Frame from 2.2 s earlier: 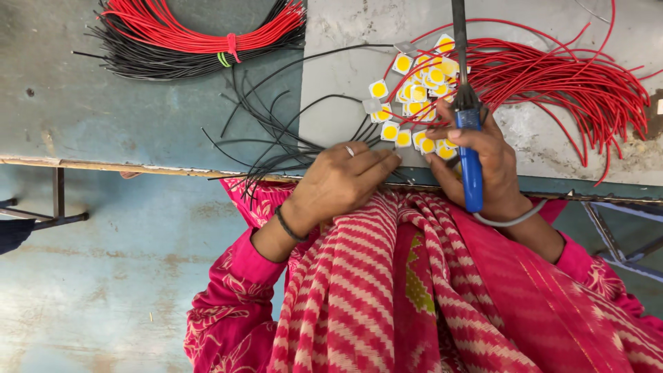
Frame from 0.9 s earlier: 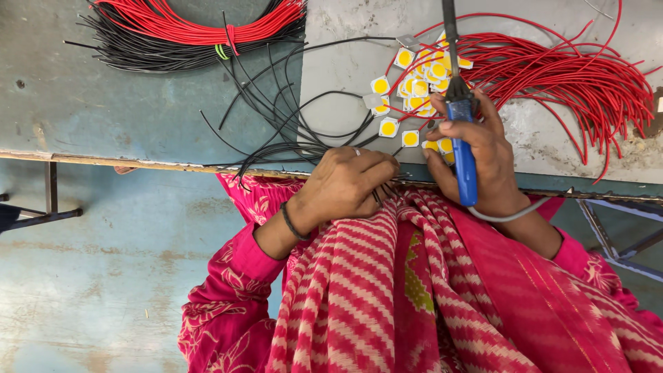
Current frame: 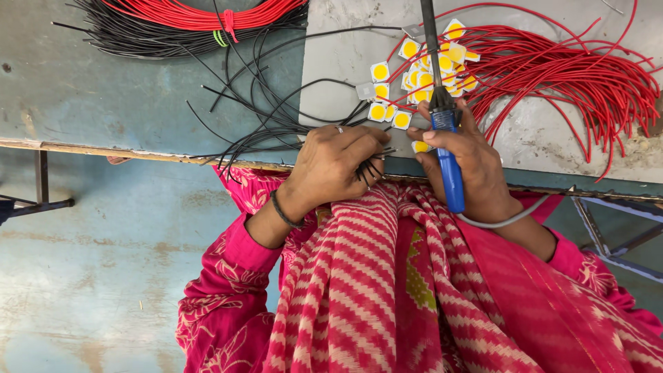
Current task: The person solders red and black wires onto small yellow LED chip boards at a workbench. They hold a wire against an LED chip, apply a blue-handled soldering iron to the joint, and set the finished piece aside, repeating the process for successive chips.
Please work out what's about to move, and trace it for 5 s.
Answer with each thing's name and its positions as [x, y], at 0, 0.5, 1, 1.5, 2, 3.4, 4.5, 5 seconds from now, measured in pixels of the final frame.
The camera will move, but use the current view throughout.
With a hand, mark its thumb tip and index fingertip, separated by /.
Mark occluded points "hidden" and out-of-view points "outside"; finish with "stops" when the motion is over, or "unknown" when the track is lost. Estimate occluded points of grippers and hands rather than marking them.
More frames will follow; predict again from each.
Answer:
blue-handled soldering iron: [443, 117] [449, 102] [438, 104] [439, 118] [502, 140] [506, 185] [431, 120] [510, 128]
handful of loose black wires: [280, 132] [279, 132] [283, 130] [285, 136] [288, 137] stops
yellow LED chip board: [421, 146] [416, 145] [411, 140] [405, 144] [403, 144] [402, 152] [408, 147] [409, 149]
left hand: [378, 159]/[378, 150] [377, 157]/[383, 146] [386, 162]/[387, 151] [385, 171]/[376, 165] [386, 176]/[378, 166] [384, 177]/[382, 164] [389, 178]/[381, 166] [392, 173]/[386, 163]
right hand: [415, 155]/[429, 134] [421, 144]/[436, 120] [414, 150]/[427, 118] [421, 152]/[430, 130] [516, 174]/[517, 142] [511, 182]/[513, 175] [410, 155]/[420, 133] [503, 171]/[522, 130]

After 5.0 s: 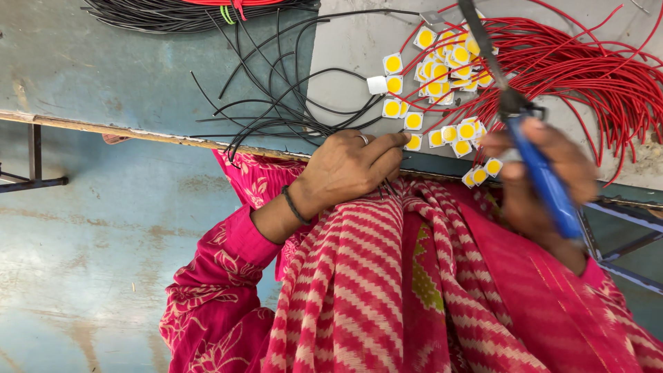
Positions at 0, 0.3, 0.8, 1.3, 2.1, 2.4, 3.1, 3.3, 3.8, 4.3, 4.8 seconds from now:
blue-handled soldering iron: [519, 124] [574, 181] [523, 176] [523, 189] [513, 180] [523, 177] [531, 175] [542, 172] [496, 104] [452, 105] [441, 107]
left hand: [394, 167]/[389, 156] [396, 167]/[393, 155] [396, 166]/[396, 154] [398, 165]/[397, 153] [403, 168]/[395, 155] [403, 167]/[397, 153] [405, 166]/[399, 153] [405, 167]/[398, 154] [397, 151]/[396, 142] [381, 126]/[393, 112] [394, 170]/[405, 155]
right hand: [509, 169]/[531, 127] [619, 183]/[604, 177] [538, 171]/[544, 165] [524, 182]/[526, 180] [518, 174]/[524, 171] [529, 169]/[533, 166] [538, 168]/[544, 160] [553, 166]/[559, 167] [460, 149]/[482, 125] [429, 140]/[437, 125] [430, 147]/[431, 128]

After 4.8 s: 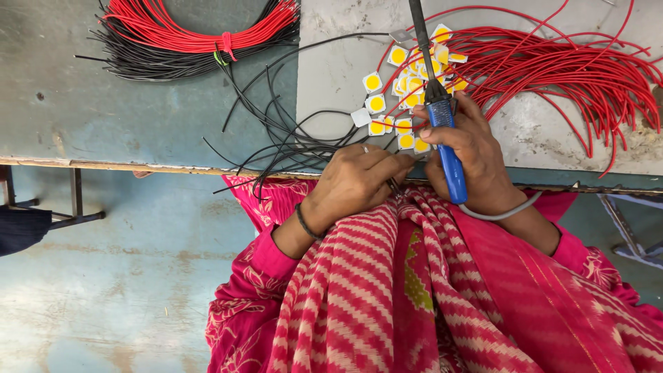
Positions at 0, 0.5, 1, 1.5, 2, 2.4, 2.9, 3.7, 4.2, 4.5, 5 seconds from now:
blue-handled soldering iron: [439, 111] [441, 115] [442, 120] [581, 146] [533, 178] [523, 174] [529, 184] [522, 178] [530, 135] [469, 114] [443, 116]
handful of loose black wires: [298, 149] [291, 150] [288, 151] [291, 151] [298, 147] [298, 147] [300, 145] [300, 145] [299, 144] [295, 143] [286, 144]
yellow LED chip board: [422, 145] [417, 148] [416, 151] [419, 149] [425, 145] [427, 144] [426, 143] [426, 142] [424, 141] [422, 125] [404, 118]
yellow LED chip board: hidden hidden hidden hidden hidden hidden hidden hidden hidden [442, 141] [418, 146]
left hand: [400, 176]/[409, 161] [398, 171]/[393, 166] [398, 176]/[397, 164] [398, 172]/[396, 167] [406, 170]/[402, 163] [406, 170]/[404, 162] [409, 168]/[406, 157] [410, 166]/[407, 155] [408, 169]/[407, 155] [408, 146]/[402, 142] [384, 124]/[386, 113]
right hand: [433, 151]/[430, 132] [419, 157]/[429, 137] [424, 160]/[431, 140] [582, 171]/[592, 155] [543, 169]/[549, 168] [527, 165]/[530, 161] [532, 176]/[534, 169] [529, 173]/[532, 165] [542, 160]/[544, 137] [444, 153]/[455, 132] [416, 159]/[432, 134]

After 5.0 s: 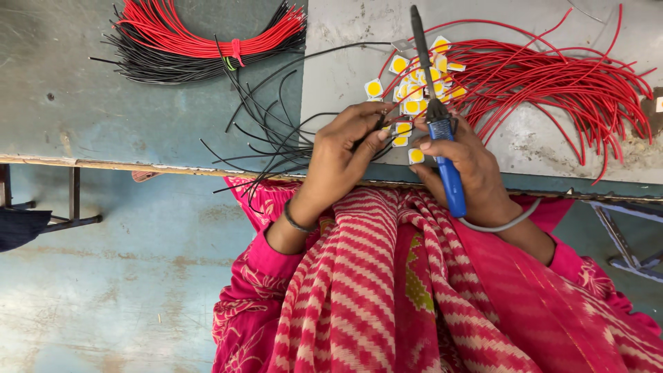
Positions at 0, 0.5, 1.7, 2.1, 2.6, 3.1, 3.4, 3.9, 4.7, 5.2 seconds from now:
blue-handled soldering iron: [440, 127] [445, 125] [434, 130] [493, 139] [571, 193] [532, 181] [518, 202] [534, 189] [544, 182] [482, 123]
handful of loose black wires: [288, 151] [294, 154] [284, 159] [287, 156] [298, 155] [301, 153] stops
left hand: [384, 133]/[386, 124] [400, 166]/[402, 146] [382, 190]/[377, 181] [387, 192]/[383, 180] [400, 186]/[393, 178] [404, 183]/[400, 176] [402, 182]/[400, 175] [408, 183]/[403, 170] [406, 182]/[403, 168] [406, 166]/[403, 157]
right hand: [414, 168]/[430, 144] [413, 165]/[433, 139] [410, 173]/[422, 144] [469, 167]/[489, 138] [593, 188]/[596, 180] [539, 176]/[544, 170] [514, 196]/[517, 192] [535, 182]/[540, 175] [549, 177]/[556, 172] [463, 161]/[475, 143]

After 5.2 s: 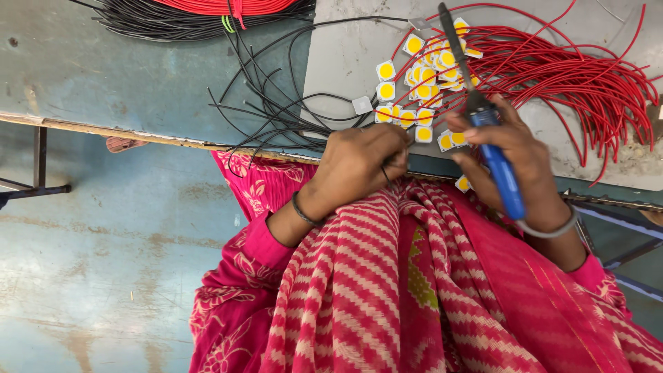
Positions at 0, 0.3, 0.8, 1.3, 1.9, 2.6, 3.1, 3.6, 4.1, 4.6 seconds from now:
blue-handled soldering iron: [484, 117] [465, 105] [457, 112] [448, 116] [459, 120] [520, 181] [506, 184] [521, 185] [502, 183] [530, 134]
yellow LED chip board: [424, 134] [426, 116] stops
yellow LED chip board: [446, 141] [435, 131] [418, 138] [411, 141] [408, 144] [417, 143] stops
left hand: [402, 156]/[400, 146] [393, 128]/[378, 121] [384, 132]/[388, 120] [393, 157]/[394, 146] [384, 166]/[389, 152] [395, 166]/[391, 158] stops
right hand: [460, 155]/[475, 137] [433, 140]/[450, 120] [425, 146]/[444, 125] [417, 151]/[437, 128] [428, 149]/[445, 127] [532, 178]/[536, 178] [504, 179]/[509, 174] [523, 182]/[529, 173] [501, 175]/[510, 174] [521, 161]/[529, 138]

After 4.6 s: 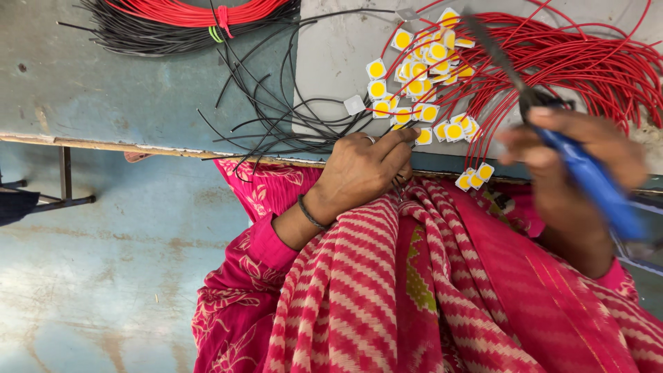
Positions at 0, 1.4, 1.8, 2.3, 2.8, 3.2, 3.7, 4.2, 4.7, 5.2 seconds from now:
blue-handled soldering iron: [542, 119] [469, 98] [456, 112] [446, 114] [508, 131] [573, 193] [531, 175] [516, 180] [525, 174] [521, 174]
handful of loose black wires: [293, 133] [293, 132] [292, 134] [281, 138] [279, 142] [286, 141] [293, 139] stops
yellow LED chip board: [424, 136] [416, 115] stops
yellow LED chip board: hidden [441, 126] [424, 137] [411, 141] [412, 146] [419, 146] [426, 141] stops
left hand: [403, 162]/[401, 151] [391, 146]/[406, 125] [400, 155]/[398, 146] [391, 160]/[389, 153] [392, 172]/[389, 157] [397, 172]/[392, 160] [408, 171]/[400, 158] [409, 167]/[402, 156] [409, 163]/[405, 152] [409, 164]/[408, 150]
right hand: [533, 148]/[541, 123] [447, 134]/[453, 106] [435, 143]/[443, 122] [420, 149]/[431, 122] [483, 153]/[501, 122] [614, 194]/[593, 182] [547, 167]/[556, 168] [524, 168]/[532, 170] [539, 166]/[551, 161] [531, 162]/[541, 163]

